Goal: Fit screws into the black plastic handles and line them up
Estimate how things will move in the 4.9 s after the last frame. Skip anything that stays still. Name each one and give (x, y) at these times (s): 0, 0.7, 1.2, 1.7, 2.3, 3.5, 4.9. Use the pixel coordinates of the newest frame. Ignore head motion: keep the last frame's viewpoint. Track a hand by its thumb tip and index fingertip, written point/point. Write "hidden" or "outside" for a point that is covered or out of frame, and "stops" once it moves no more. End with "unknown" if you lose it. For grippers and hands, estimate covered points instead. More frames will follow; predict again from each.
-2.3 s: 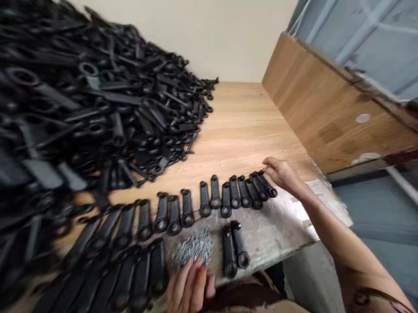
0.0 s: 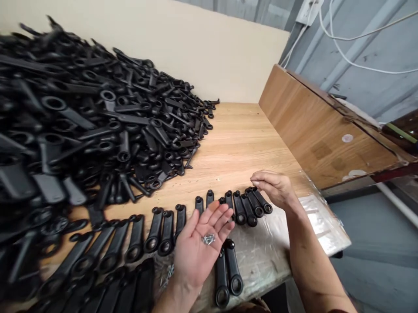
left hand: (203, 211)/(218, 203) (201, 212)/(216, 205) (207, 213)/(222, 207) (204, 211)/(222, 206) (193, 209)/(226, 200) (192, 210)/(220, 201) (189, 211)/(217, 201)
right hand: (254, 184)/(250, 186) (256, 185)/(252, 189) (254, 186)/(253, 194) (251, 186)/(252, 193) (231, 226)/(227, 234) (248, 193)/(247, 198) (242, 186)/(240, 192)

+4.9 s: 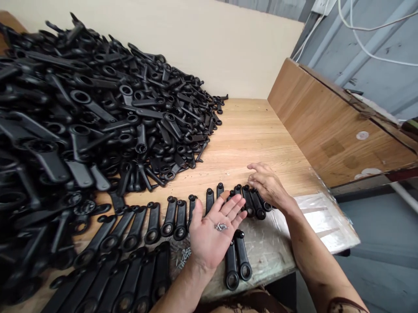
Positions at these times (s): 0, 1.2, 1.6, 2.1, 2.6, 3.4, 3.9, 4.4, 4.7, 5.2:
handful of small silver screws: (221, 227) (222, 230) (221, 228) (218, 227) (218, 228) (221, 232) (222, 232) (221, 230) (221, 230) (202, 225)
left hand: (203, 200)/(228, 192) (204, 201)/(233, 196) (203, 200)/(229, 193) (202, 201)/(225, 194) (196, 200)/(226, 192) (202, 201)/(234, 193) (206, 201)/(235, 198) (205, 201)/(233, 197) (203, 201)/(232, 197) (182, 201)/(209, 190)
right hand: (252, 180)/(249, 185) (235, 231)/(230, 235) (246, 198)/(241, 202) (243, 183)/(241, 188) (238, 207)/(232, 209) (233, 226)/(221, 230) (231, 229)/(220, 231) (232, 227)/(219, 228) (231, 227)/(222, 228) (242, 194)/(239, 198)

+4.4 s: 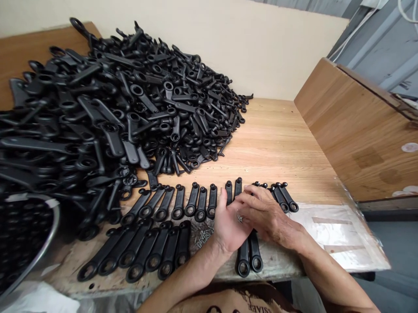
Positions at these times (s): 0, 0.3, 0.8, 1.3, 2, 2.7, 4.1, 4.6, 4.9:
handful of small silver screws: (240, 218) (240, 218) (224, 210) (221, 209) (225, 212) (222, 238) (212, 227) (214, 228) (217, 229)
left hand: (227, 190)/(254, 190) (226, 190)/(253, 190) (208, 186)/(232, 181) (203, 186)/(227, 179) (208, 186)/(231, 180) (208, 204)/(238, 201) (201, 203)/(222, 196) (197, 201)/(223, 194) (198, 202)/(228, 193)
right hand: (250, 218)/(238, 216) (250, 217)/(240, 217) (263, 189)/(260, 192) (250, 185)/(249, 188) (257, 189)/(253, 189) (228, 238)/(226, 247) (240, 177)/(235, 172) (236, 206)/(228, 206) (227, 229)/(221, 234)

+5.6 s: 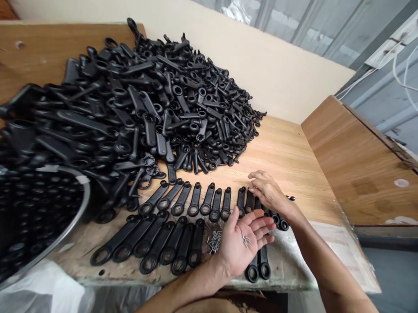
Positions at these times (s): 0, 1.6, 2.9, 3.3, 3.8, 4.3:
handful of small silver screws: (246, 240) (239, 237) (236, 235) (240, 237) (239, 242) (237, 241)
left hand: (237, 208)/(262, 213) (227, 205)/(252, 205) (219, 202)/(246, 198) (222, 205)/(250, 204) (234, 211)/(259, 215) (233, 211)/(257, 213)

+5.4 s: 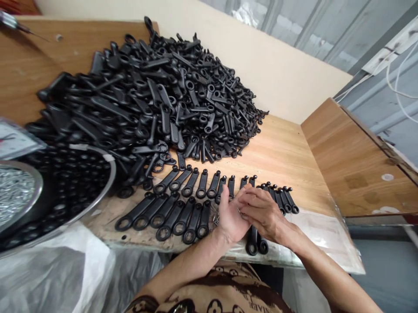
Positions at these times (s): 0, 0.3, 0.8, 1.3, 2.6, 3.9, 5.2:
handful of small silver screws: (241, 214) (235, 209) (228, 204) (233, 209) hidden hidden hidden
left hand: (227, 186)/(251, 187) (222, 185)/(244, 183) (216, 183)/(235, 175) (221, 186)/(241, 181) (214, 219)/(241, 221) (157, 226)/(183, 221) (144, 212)/(169, 202)
right hand: (245, 214)/(238, 214) (241, 211)/(234, 212) (237, 189)/(231, 192) (218, 166)/(219, 170) (227, 270)/(223, 264) (208, 203)/(209, 208) (208, 168)/(207, 172)

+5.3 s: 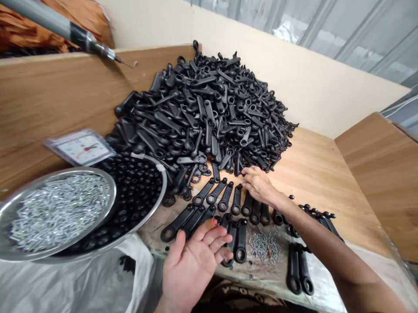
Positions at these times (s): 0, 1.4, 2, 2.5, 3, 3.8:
handful of small silver screws: hidden hidden (277, 249) (255, 280) (213, 288) (177, 255)
left hand: (189, 229)/(215, 222) (222, 246)/(242, 246) (264, 252)/(285, 263) (252, 241)/(272, 241) (210, 243)/(231, 235) (171, 220)/(194, 207)
right hand: (245, 183)/(243, 186) (270, 256)/(260, 248) (284, 245)/(277, 251) (287, 288)/(273, 299) (232, 271)/(225, 272) (231, 180)/(231, 183)

